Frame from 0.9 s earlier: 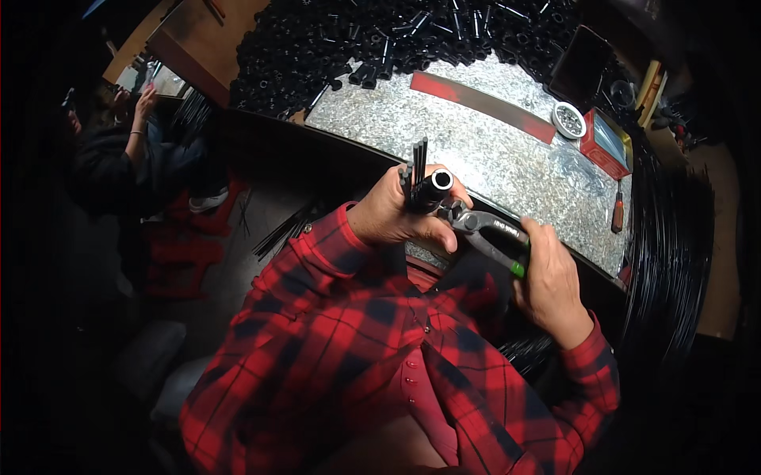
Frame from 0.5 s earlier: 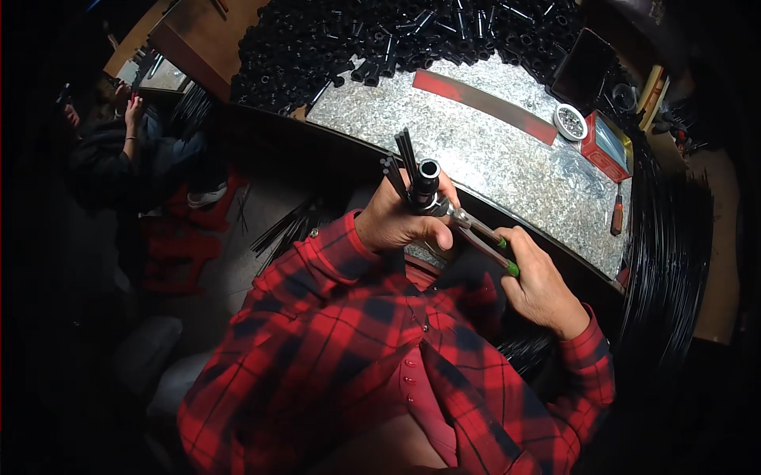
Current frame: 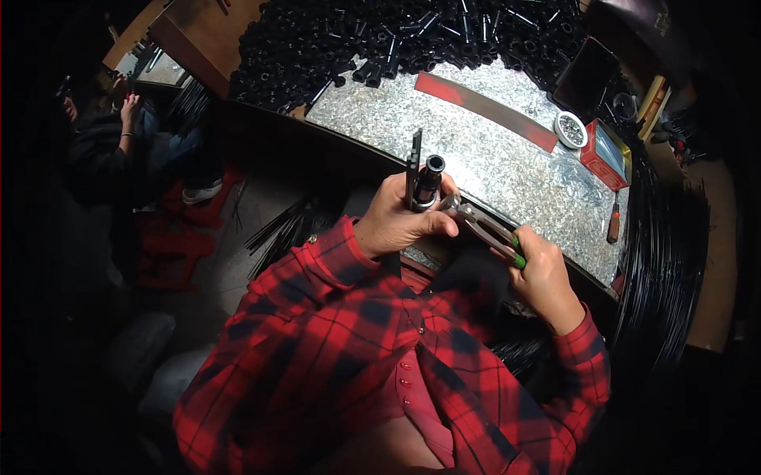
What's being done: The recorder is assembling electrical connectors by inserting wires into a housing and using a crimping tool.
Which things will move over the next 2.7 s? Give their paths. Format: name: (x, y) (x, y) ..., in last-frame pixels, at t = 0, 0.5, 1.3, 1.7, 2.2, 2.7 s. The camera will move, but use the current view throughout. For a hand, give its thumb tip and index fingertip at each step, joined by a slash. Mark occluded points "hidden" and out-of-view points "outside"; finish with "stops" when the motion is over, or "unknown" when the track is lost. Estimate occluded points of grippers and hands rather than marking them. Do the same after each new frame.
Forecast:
black tubular housing with a bundle of black rods: (424, 184) (387, 183) (395, 181) (385, 178) (408, 195) (411, 212)
metal pliers with green grips: (485, 227) (565, 118) (543, 108) (545, 99) (540, 168) (558, 214)
left hand: (458, 232)/(451, 196) (433, 242)/(427, 177) (435, 234)/(432, 177) (434, 224)/(428, 175) (446, 240)/(442, 184) (445, 264)/(444, 189)
right hand: (506, 251)/(518, 245) (590, 147)/(587, 137) (562, 130)/(574, 126) (574, 126)/(579, 121) (475, 178)/(474, 179) (458, 195)/(464, 189)

